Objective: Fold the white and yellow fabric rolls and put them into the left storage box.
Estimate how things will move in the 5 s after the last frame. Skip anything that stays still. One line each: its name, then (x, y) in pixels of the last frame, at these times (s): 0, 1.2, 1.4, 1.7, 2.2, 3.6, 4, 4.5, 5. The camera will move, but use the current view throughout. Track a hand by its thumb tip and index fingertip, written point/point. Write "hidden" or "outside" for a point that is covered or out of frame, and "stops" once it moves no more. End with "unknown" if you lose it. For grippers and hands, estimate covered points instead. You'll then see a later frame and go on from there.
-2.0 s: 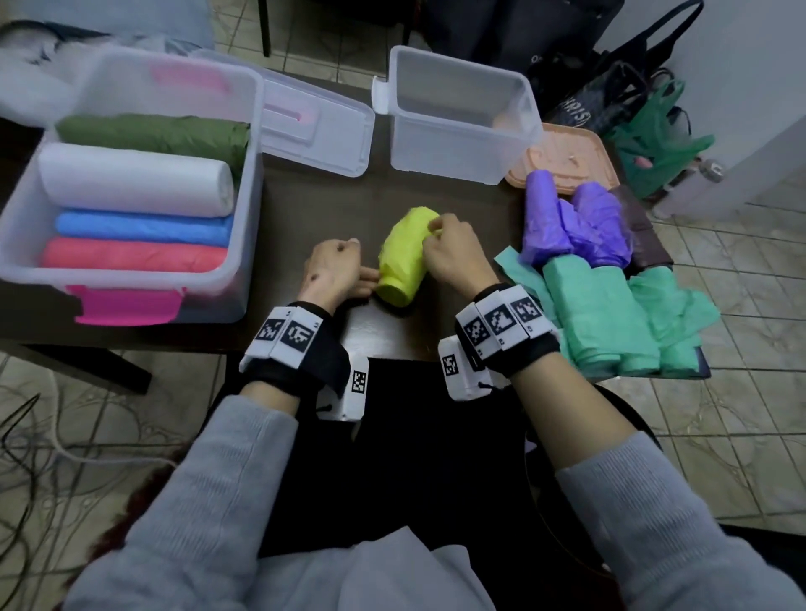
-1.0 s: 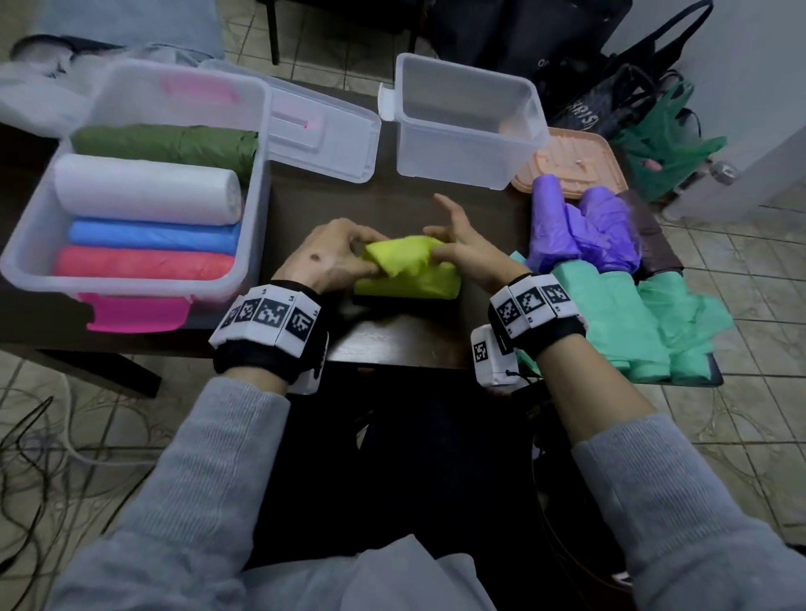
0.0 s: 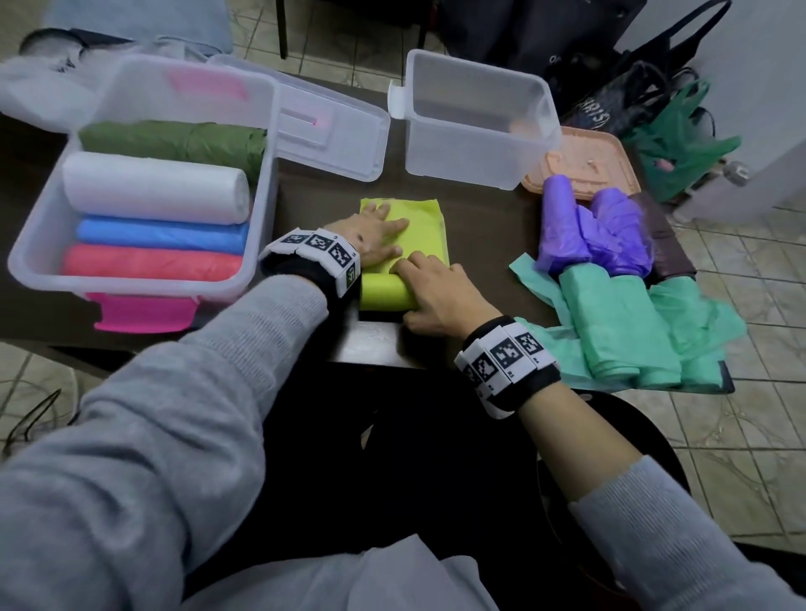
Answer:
yellow fabric roll: (401, 277) (412, 249) (409, 248) (411, 244) (408, 264) (405, 252) (259, 139) (95, 223) (76, 223)
left hand: (399, 247)/(404, 216) (397, 279)/(401, 238) (402, 262)/(397, 237) (405, 290)/(394, 239) (380, 291)/(390, 249) (396, 244)/(399, 203) (57, 113)/(52, 93) outside/(68, 201) (65, 167)/(81, 193)
right hand: (406, 309)/(398, 272) (417, 252)/(429, 227) (415, 281)/(418, 237) (418, 265)/(415, 230) (416, 275)/(420, 241) (388, 268)/(412, 261) (261, 167)/(296, 153) (102, 251)/(146, 190) (103, 216)/(88, 161)

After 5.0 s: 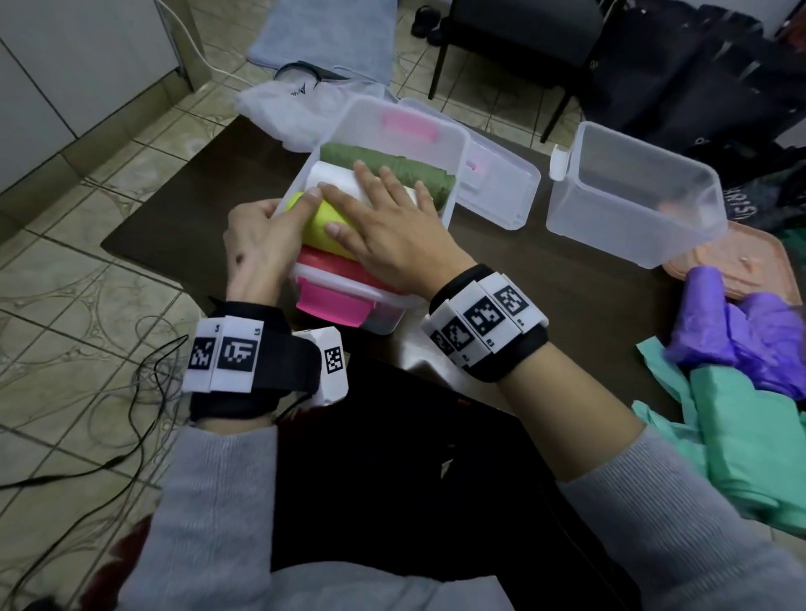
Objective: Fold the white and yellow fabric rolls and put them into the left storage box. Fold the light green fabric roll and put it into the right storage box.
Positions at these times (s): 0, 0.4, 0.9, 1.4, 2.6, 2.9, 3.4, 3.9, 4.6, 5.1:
yellow fabric roll: (325, 227) (327, 227) (372, 241) stops
light green fabric roll: (733, 435) (733, 435) (733, 435) hidden (688, 403) (704, 347) (623, 268) (543, 322) (542, 335) (529, 344)
left hand: (317, 180)/(309, 198) (317, 184)/(296, 195) (352, 169)/(324, 151) (584, 315)/(568, 280) (546, 341)/(534, 296) (555, 312)/(529, 309) (545, 218)/(585, 274) (516, 291)/(487, 300) (527, 226)/(517, 251) (521, 293)/(539, 279)
right hand: (329, 222)/(326, 176) (329, 222)/(330, 171) (401, 192)/(403, 161) (704, 348)/(727, 334) (670, 394)/(697, 383) (706, 308)/(715, 305) (640, 260)/(635, 253) (561, 335)/(573, 311) (564, 365)/(552, 318) (530, 371)/(522, 314)

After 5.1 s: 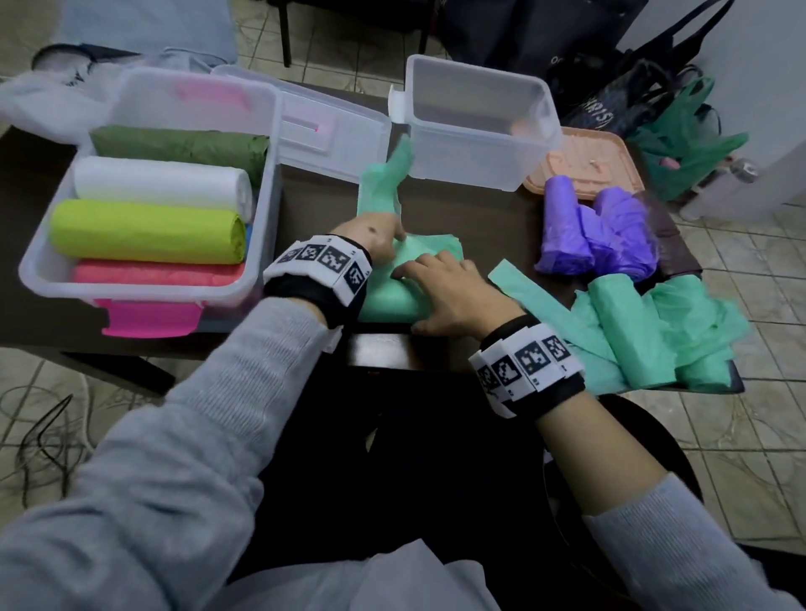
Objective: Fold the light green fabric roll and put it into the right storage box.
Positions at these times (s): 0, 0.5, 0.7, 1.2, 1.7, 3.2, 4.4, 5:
light green fabric roll: (403, 296) (397, 297) (398, 300) (402, 285) (404, 267) (401, 257) (387, 256) (405, 250)
left hand: (388, 247)/(406, 228) (395, 260)/(395, 235) (397, 264)/(398, 236) (403, 241)/(394, 248) (388, 224)/(377, 248) (388, 237)/(372, 218) (383, 238)/(375, 231) (323, 53)/(320, 53)
right hand: (412, 322)/(393, 268) (406, 318)/(396, 273) (403, 325)/(393, 283) (404, 292)/(403, 270) (409, 245)/(418, 234) (389, 285)/(406, 232) (372, 279)/(392, 246) (369, 212)/(383, 232)

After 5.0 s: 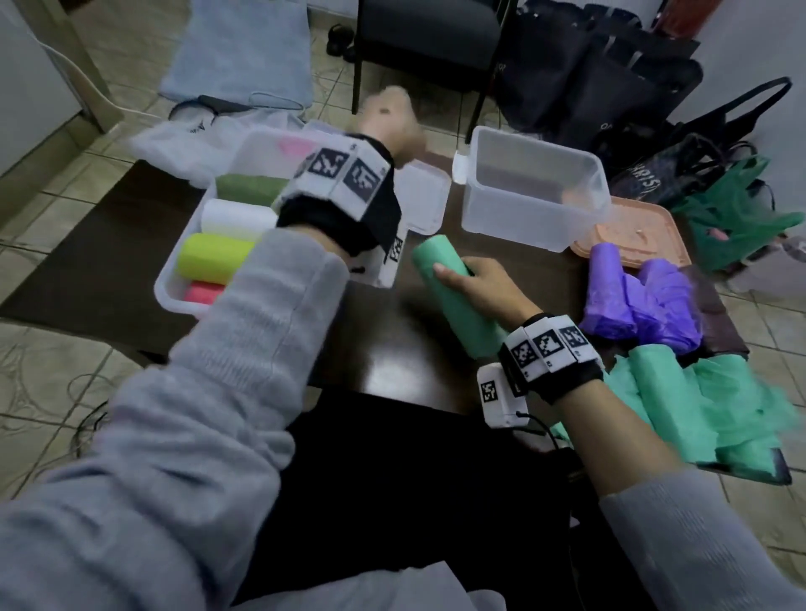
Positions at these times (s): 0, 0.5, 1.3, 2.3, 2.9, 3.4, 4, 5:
light green fabric roll: (458, 300) (274, 36) (268, 137) (276, 161) (373, 191) stops
small clear storage box with white latches: (533, 189) (533, 189) (533, 189) (533, 189) (520, 186) (530, 190) (546, 181) (453, 250)
left hand: (413, 133)/(408, 131) (245, 106)/(242, 139) (253, 145)/(250, 146) (263, 173)/(243, 160) (486, 139)/(460, 131) (489, 337)/(462, 290) (488, 346)/(462, 296) (483, 391)/(437, 334)
right hand: (431, 264)/(439, 281) (268, 66)/(289, 46) (258, 152)/(280, 155) (312, 171)/(286, 154) (571, 154)/(578, 143) (589, 210)/(592, 219) (600, 222)/(606, 223) (533, 272)/(532, 277)

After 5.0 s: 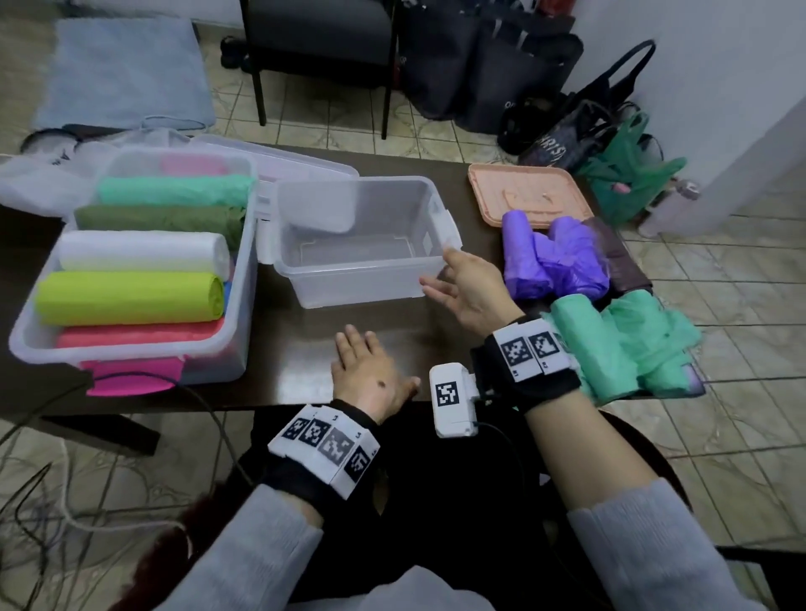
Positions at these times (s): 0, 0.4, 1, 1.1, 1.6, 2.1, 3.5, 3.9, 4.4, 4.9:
light green fabric roll: (592, 346) (589, 334) (542, 320) (542, 301) (520, 326) (510, 353) (525, 364) (523, 367) (502, 373) (502, 376)
left hand: (419, 374)/(366, 328) (495, 364)/(472, 317) (469, 301)/(457, 315) (486, 298)/(463, 344) (499, 324)/(487, 321) (504, 308)/(483, 294) (546, 238)/(534, 245) (550, 178)/(547, 167) (499, 333)/(495, 295) (499, 338)/(498, 293)
right hand: (443, 248)/(446, 253) (583, 332)/(616, 314) (520, 307)/(536, 314) (523, 290)/(528, 301) (522, 322)/(524, 325) (518, 358)/(499, 322) (503, 397)/(496, 354) (505, 394)/(497, 353) (499, 399)/(490, 352) (502, 401)/(500, 351)

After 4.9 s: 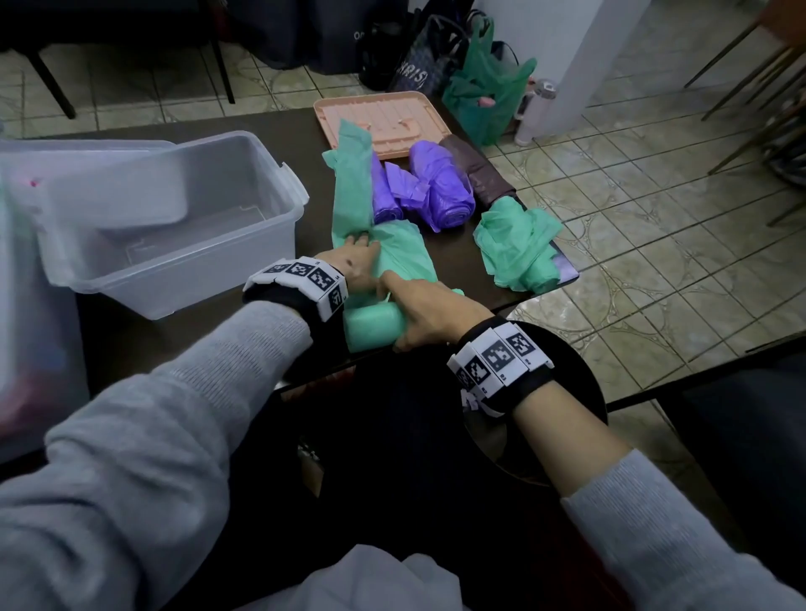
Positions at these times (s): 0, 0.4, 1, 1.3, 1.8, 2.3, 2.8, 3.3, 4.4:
light green fabric roll: (385, 322) (387, 317) (387, 295) (377, 291) (381, 302) (375, 299) (375, 296) (377, 307) (370, 288)
left hand: (383, 284)/(372, 239) (377, 267)/(373, 232) (374, 323)/(368, 276) (369, 310)/(364, 290) (361, 305)/(355, 280) (359, 282)/(349, 288) (373, 278)/(364, 273) (360, 308)/(365, 297) (350, 298)/(350, 278)
right hand: (396, 346)/(383, 297) (387, 338)/(374, 287) (381, 276)/(382, 283) (369, 284)/(385, 262) (387, 304)/(380, 279) (379, 305)/(378, 277) (377, 310)/(378, 274) (370, 329)/(372, 280) (354, 286)/(372, 264)

